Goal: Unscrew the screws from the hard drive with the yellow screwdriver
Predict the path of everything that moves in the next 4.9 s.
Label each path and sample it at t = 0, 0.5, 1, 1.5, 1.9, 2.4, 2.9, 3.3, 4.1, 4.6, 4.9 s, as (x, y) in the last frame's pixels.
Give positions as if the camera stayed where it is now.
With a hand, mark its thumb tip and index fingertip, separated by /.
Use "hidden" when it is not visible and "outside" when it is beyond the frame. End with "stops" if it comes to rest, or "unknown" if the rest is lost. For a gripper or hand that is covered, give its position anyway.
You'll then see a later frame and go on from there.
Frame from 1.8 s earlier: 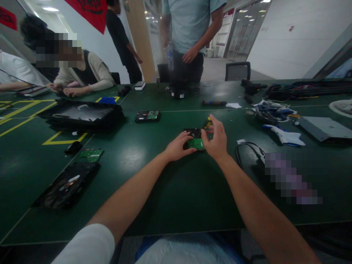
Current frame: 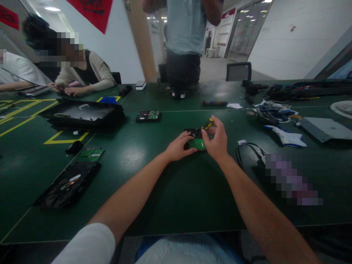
yellow and black screwdriver: (208, 126) (229, 126) (226, 162) (226, 162) (226, 162) (226, 162) hidden hidden (227, 124) (214, 127) (217, 125)
left hand: (196, 151)/(195, 138) (196, 150)/(194, 138) (196, 150)/(194, 138) (192, 140)/(194, 134) (193, 142)/(193, 134) (196, 148)/(195, 137) stops
right hand: (203, 131)/(212, 115) (225, 126)/(234, 115) (217, 136)/(214, 134) (212, 136)/(213, 137) (212, 136)/(211, 138) (205, 137)/(205, 139) (204, 138)/(204, 139) (205, 137)/(204, 138) (225, 124)/(226, 114) (212, 129)/(215, 115) (213, 127)/(224, 112)

